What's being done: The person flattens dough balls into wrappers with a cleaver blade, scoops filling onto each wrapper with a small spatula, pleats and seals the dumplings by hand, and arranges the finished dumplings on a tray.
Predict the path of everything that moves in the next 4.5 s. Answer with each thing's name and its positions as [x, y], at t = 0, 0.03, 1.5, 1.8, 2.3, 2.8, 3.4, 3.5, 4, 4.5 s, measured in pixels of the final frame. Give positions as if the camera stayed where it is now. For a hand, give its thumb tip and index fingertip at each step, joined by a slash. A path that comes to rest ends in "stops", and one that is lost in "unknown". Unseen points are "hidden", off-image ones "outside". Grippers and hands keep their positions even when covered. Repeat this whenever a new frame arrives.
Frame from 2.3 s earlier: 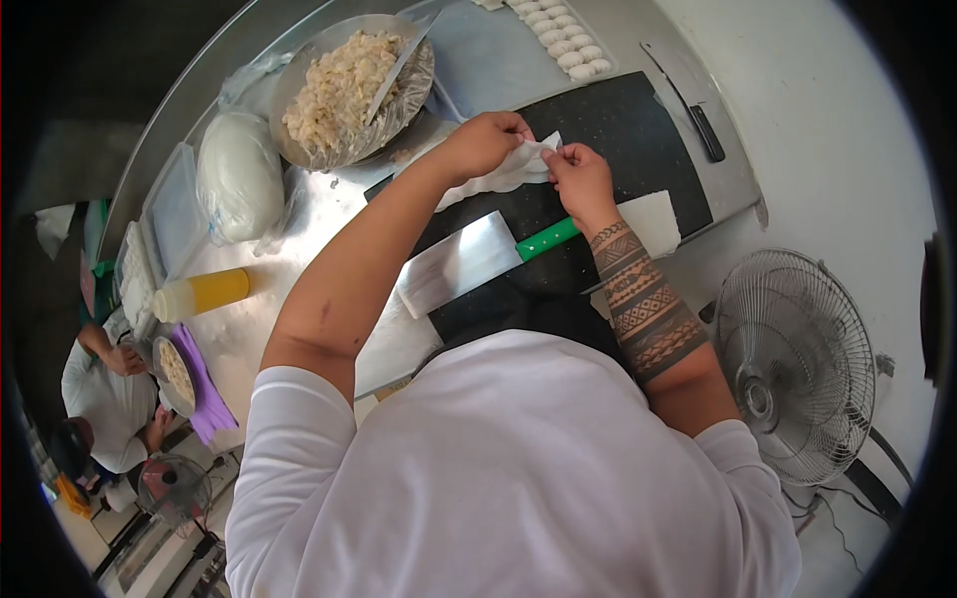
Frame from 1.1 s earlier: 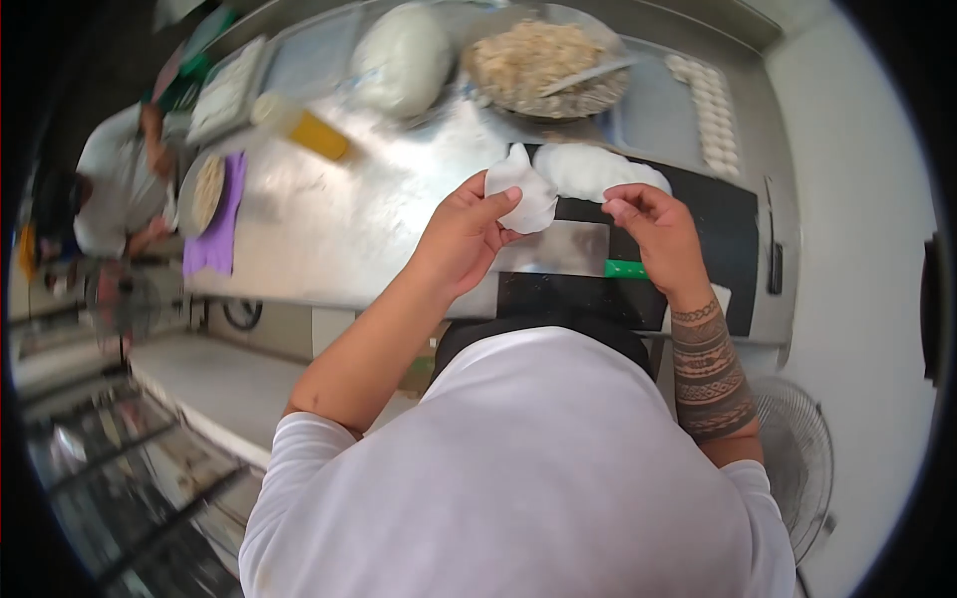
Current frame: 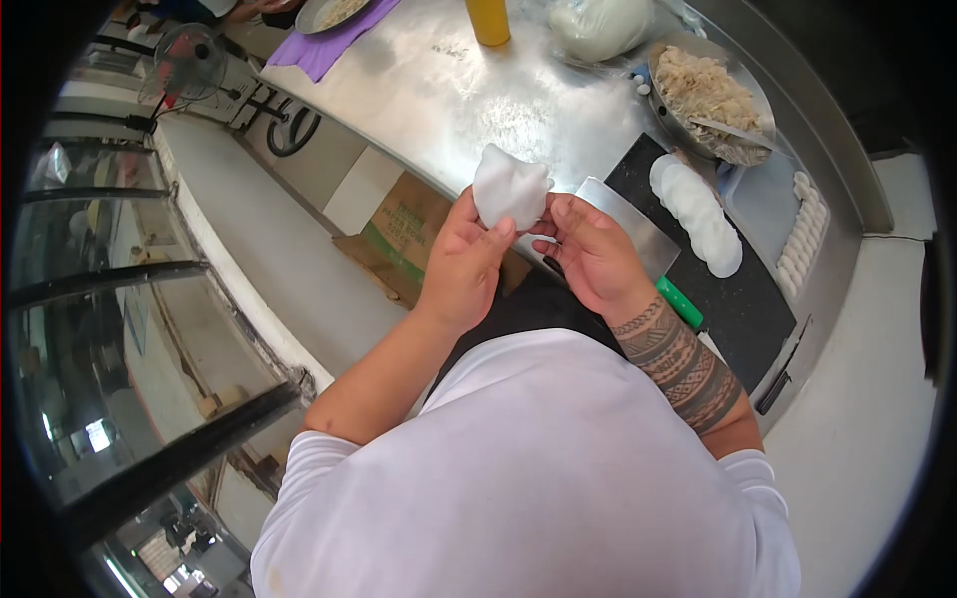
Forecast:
white dumpling wrapper: [510, 188] [505, 183] [500, 239] [517, 241] [563, 251] [611, 223] [595, 77] [592, 38] [644, 101] [628, 93]
left hand: [505, 220]/[512, 175] [500, 216]/[507, 170] [499, 235]/[505, 230] [517, 251]/[519, 246] [566, 265]/[560, 229] [602, 245]/[625, 198] [576, 75]/[635, 46] [586, 55]/[601, 20] [628, 94]/[671, 69] [624, 67]/[633, 80]
right hand: [563, 200]/[537, 205] [559, 196]/[534, 201] [506, 244]/[528, 240] [527, 265]/[520, 211] [587, 263]/[584, 247] [625, 230]/[625, 233] [778, 168]/[784, 142] [784, 170]/[785, 148] [760, 148]/[749, 130] [741, 141]/[728, 126]

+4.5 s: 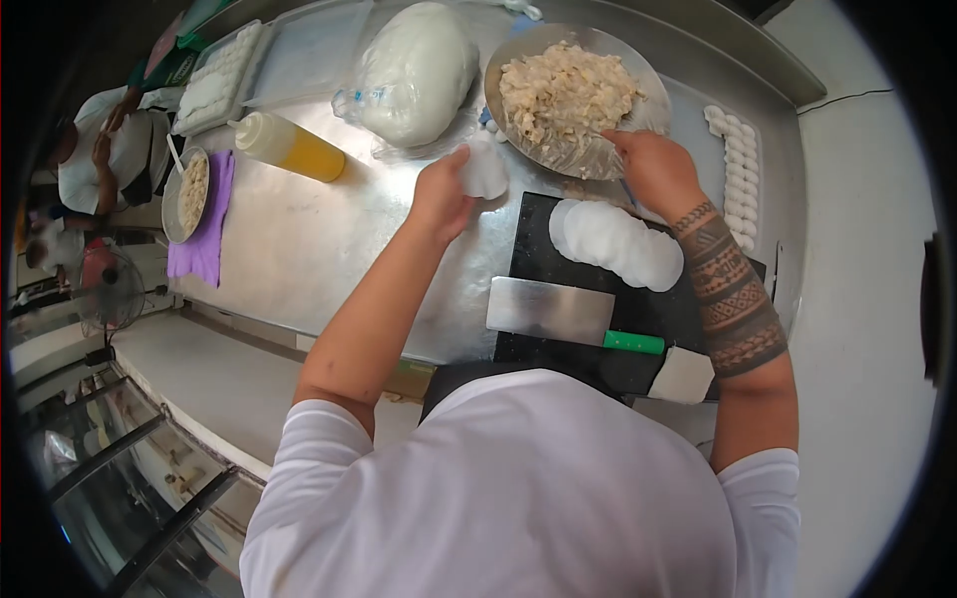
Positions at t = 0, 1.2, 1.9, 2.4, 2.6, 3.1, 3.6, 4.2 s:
white dumpling wrapper: [483, 170] [505, 180] [451, 210] [509, 244] [590, 298] [639, 361] [621, 356] [593, 386]
small metal spatula: [601, 132] [564, 190] [591, 210] [649, 176] stops
left hand: [464, 146]/[482, 146] [477, 153]/[506, 148] [409, 173]/[450, 166] [461, 219]/[509, 200] [571, 314]/[595, 266] [656, 413]/[641, 308] [637, 391]/[637, 308] [600, 435]/[625, 371]
right hand: [630, 155]/[608, 139] [628, 234]/[598, 205] [639, 249]/[613, 222] [564, 294]/[567, 265] [626, 315]/[631, 300] [678, 392]/[683, 346] [675, 372]/[684, 362] [647, 402]/[655, 399]

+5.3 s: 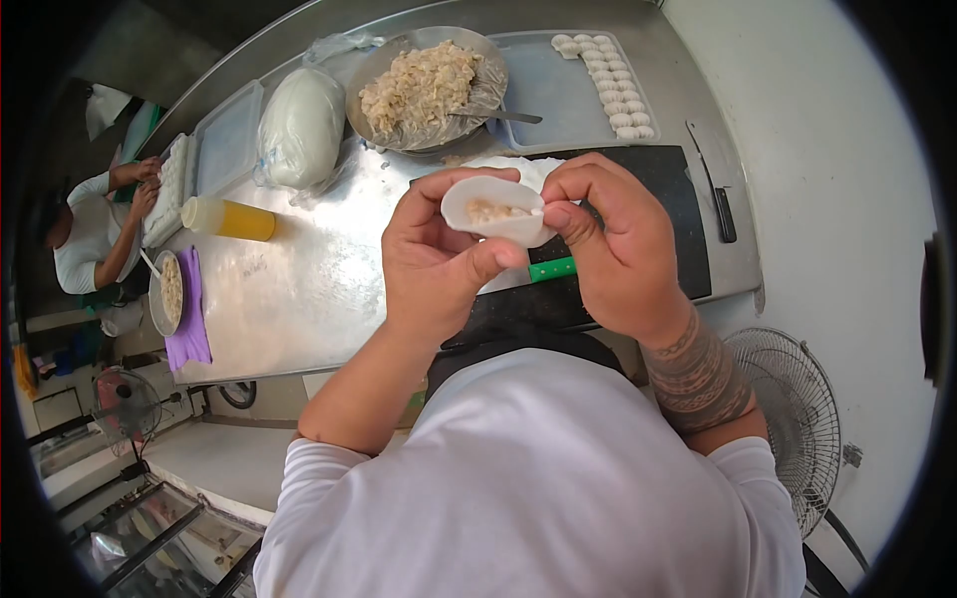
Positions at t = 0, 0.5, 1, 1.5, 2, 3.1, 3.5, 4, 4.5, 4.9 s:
white dumpling wrapper: [495, 209] [464, 218] [419, 255] [419, 262] [490, 257] [584, 142] [573, 55] stops
left hand: [515, 247]/[498, 186] [452, 249]/[443, 195] [388, 279]/[399, 229] [405, 272]/[405, 240] [471, 248]/[470, 225] [589, 148]/[580, 123] [577, 62]/[569, 45] [578, 61]/[571, 38] [530, 65]/[518, 39] [424, 227]/[418, 214]
right hand: [544, 209]/[547, 204] [498, 219]/[501, 211] [435, 249]/[437, 238] [425, 253]/[431, 244] [498, 238]/[503, 231] [656, 192]/[686, 162] [656, 194]/[683, 176] [655, 193]/[678, 178] [659, 193]/[678, 178] [551, 188]/[561, 191]

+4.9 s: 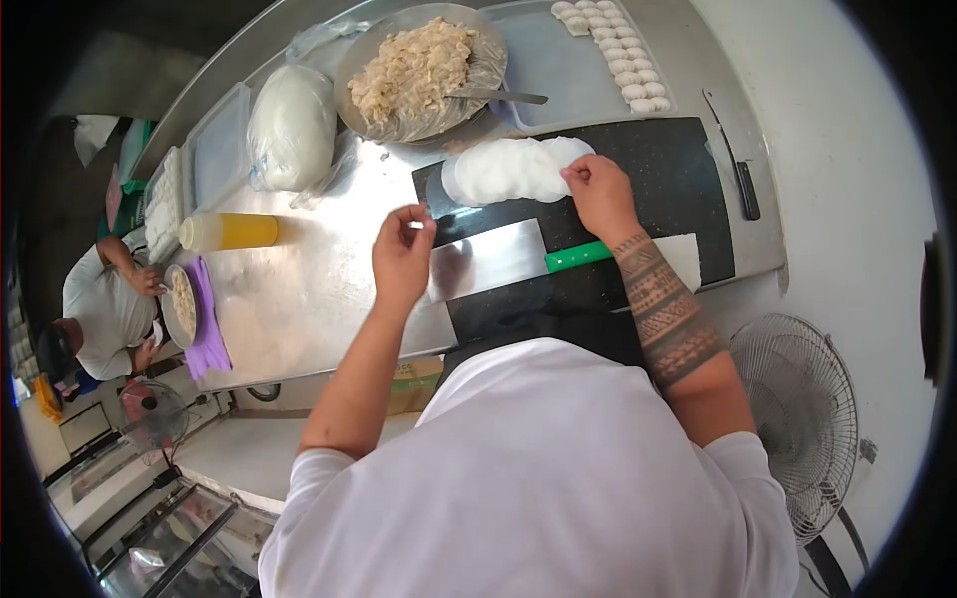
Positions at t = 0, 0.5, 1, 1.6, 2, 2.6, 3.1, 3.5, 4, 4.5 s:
white dumpling wrapper: [568, 164] [544, 166] [549, 169] [562, 166] [601, 162] [447, 248] [376, 238] [327, 178] [395, 161] [388, 170]
small metal spatula: [499, 96] [499, 96] [499, 96] [499, 96] [499, 96] [469, 100] [453, 83] [453, 88] [471, 102] [437, 154]
left hand: [430, 225]/[422, 211] [422, 285]/[417, 267] [432, 280]/[428, 264] [461, 273]/[455, 257] [484, 246]/[473, 219] [438, 227]/[462, 214] [378, 252]/[373, 221] [328, 184]/[324, 161] [365, 147]/[384, 139] [354, 162]/[379, 151]
right hand: [563, 172]/[575, 174] [543, 165]/[562, 164] [549, 166]/[566, 162] [561, 164]/[581, 154] [609, 155]/[611, 135] [479, 108]/[478, 93] [460, 97]/[453, 91] [467, 93]/[456, 90] [487, 104]/[470, 101] [503, 141]/[464, 137]

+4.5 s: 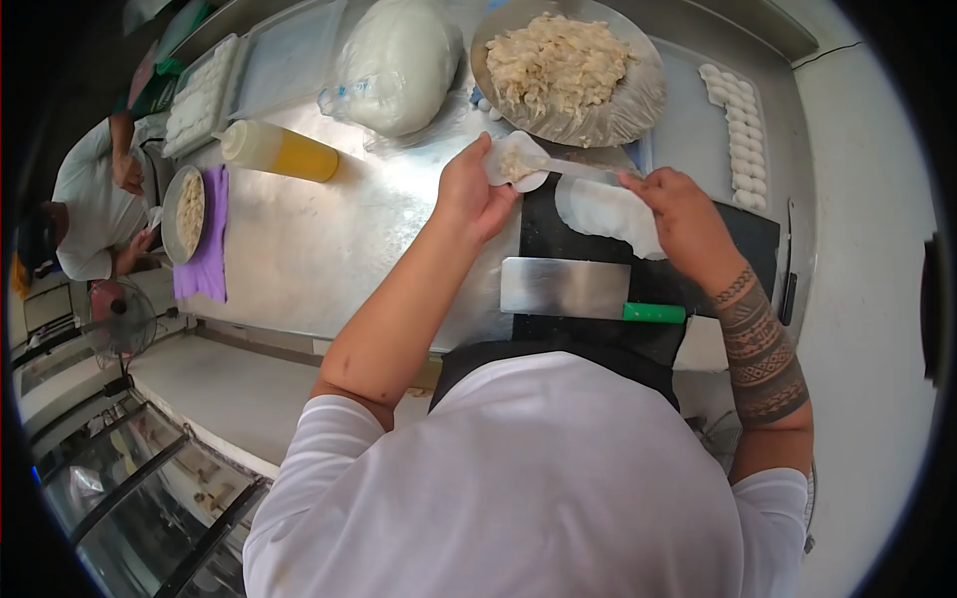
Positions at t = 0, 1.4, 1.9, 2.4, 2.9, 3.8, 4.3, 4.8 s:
white dumpling wrapper: [517, 161] [534, 162] [524, 174] [474, 186] [450, 215] [593, 467] [594, 515] [527, 503]
small metal spatula: [576, 169] [607, 152] [602, 180] [595, 163] [623, 125] [648, 141] stops
left hand: [485, 136]/[512, 136] [509, 129]/[536, 132] [486, 137]/[524, 135] [422, 156]/[475, 142] [401, 182]/[450, 164] [621, 506]/[604, 416] [622, 522]/[631, 487] [554, 519]/[555, 491]
right hand: [660, 198]/[625, 174] [660, 179]/[635, 156] [681, 213]/[639, 183] [669, 218]/[631, 185] [656, 153]/[650, 141] [647, 479]/[667, 428] [655, 506]/[663, 484] [583, 500]/[590, 488]

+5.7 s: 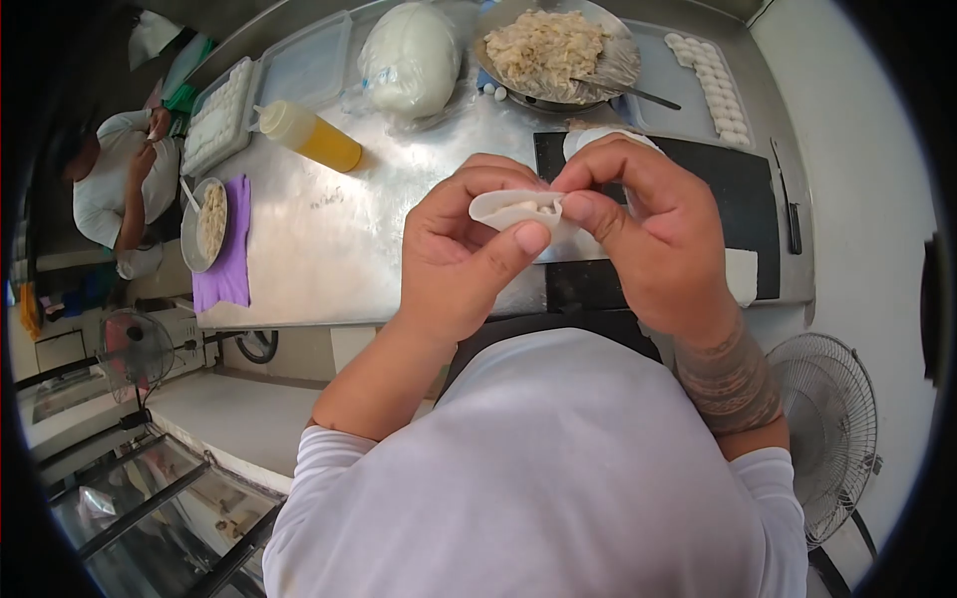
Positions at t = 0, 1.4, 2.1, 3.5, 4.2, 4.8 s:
white dumpling wrapper: [517, 211] [553, 233] [727, 193] [691, 63] stops
left hand: [539, 240]/[523, 188] [528, 228]/[529, 201] [680, 147]/[687, 146] [691, 72]/[687, 54] [697, 130]/[701, 99] [583, 285]/[586, 266]
right hand: [568, 202]/[567, 192] [574, 227]/[574, 209] [737, 206]/[743, 197] [751, 183]/[768, 170] [752, 185]/[765, 173] [653, 181]/[659, 182]

